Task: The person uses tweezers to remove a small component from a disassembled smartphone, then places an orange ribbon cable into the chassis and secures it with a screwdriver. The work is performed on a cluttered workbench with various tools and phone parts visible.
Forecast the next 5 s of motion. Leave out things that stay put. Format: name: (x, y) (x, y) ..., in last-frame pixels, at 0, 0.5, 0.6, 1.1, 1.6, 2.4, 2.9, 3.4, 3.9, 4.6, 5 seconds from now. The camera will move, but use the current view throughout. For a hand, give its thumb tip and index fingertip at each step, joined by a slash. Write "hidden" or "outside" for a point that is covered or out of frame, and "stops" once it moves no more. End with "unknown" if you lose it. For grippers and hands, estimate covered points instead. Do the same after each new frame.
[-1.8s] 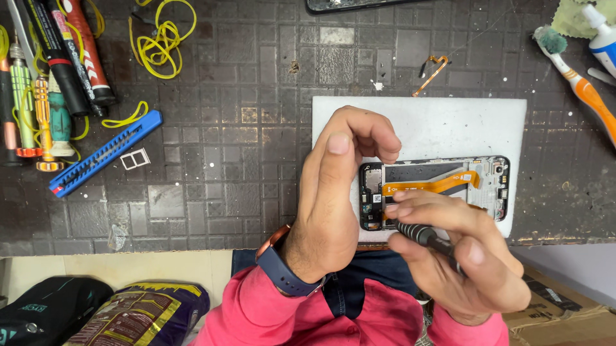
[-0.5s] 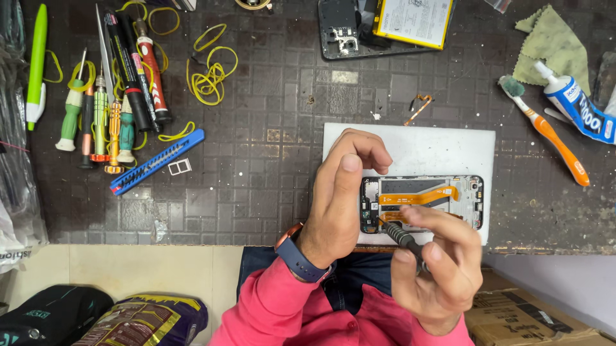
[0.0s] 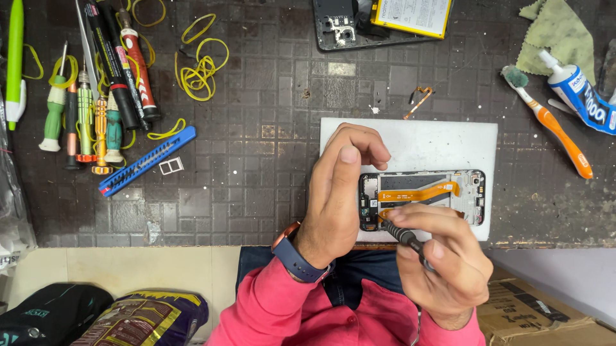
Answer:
grey ribbed precision screwdriver: (408, 238) (412, 230) (412, 228) (406, 232) (407, 230) (525, 236) (590, 158) (576, 150) (574, 151) (581, 149) (590, 141)
right hand: (401, 237)/(430, 233) (409, 238)/(448, 226) (410, 233)/(449, 223) (396, 233)/(435, 229) (382, 236)/(438, 237) (488, 221)/(566, 226) (572, 160)/(595, 159) (553, 157)/(576, 159) (550, 159)/(571, 161) (552, 158)/(572, 159) (547, 152)/(569, 154)

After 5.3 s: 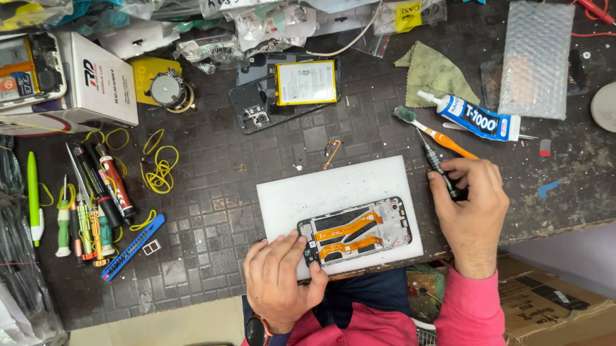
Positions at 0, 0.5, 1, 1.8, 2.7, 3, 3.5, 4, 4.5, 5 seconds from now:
grey ribbed precision screwdriver: (438, 168) (419, 161) stops
left hand: (313, 258)/(299, 238) (315, 254)/(296, 232) (362, 229)/(357, 200) (362, 210)/(359, 199) (362, 216)/(361, 203) (363, 218)/(359, 202) (359, 216)/(361, 205) (358, 219)/(359, 205) (360, 220)/(360, 204) (368, 227)/(362, 204)
right hand: (433, 173)/(449, 168) (406, 202)/(403, 185) (393, 211)/(385, 196) (390, 208)/(380, 197) (416, 205)/(398, 187) (428, 197)/(411, 183) (438, 210)/(424, 195) (433, 221)/(424, 203) (380, 241)/(391, 216) (385, 230)/(384, 199)

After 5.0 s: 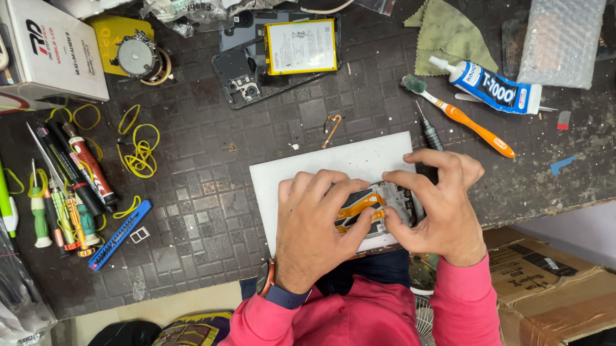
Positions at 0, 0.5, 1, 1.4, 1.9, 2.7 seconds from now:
yellow-edged phone battery: (301, 46) (301, 46) (301, 46) (301, 46) (298, 52) (466, 97)
left hand: (370, 211)/(364, 186) (368, 213)/(361, 187) (363, 207)/(359, 188) (331, 209)/(352, 183) (318, 219)/(336, 182) (304, 214)/(315, 175)
right hand: (388, 212)/(388, 179) (393, 208)/(398, 181) (429, 175)/(425, 171) (391, 142)/(384, 129) (303, 28)/(303, 16) (510, 84)/(500, 70)

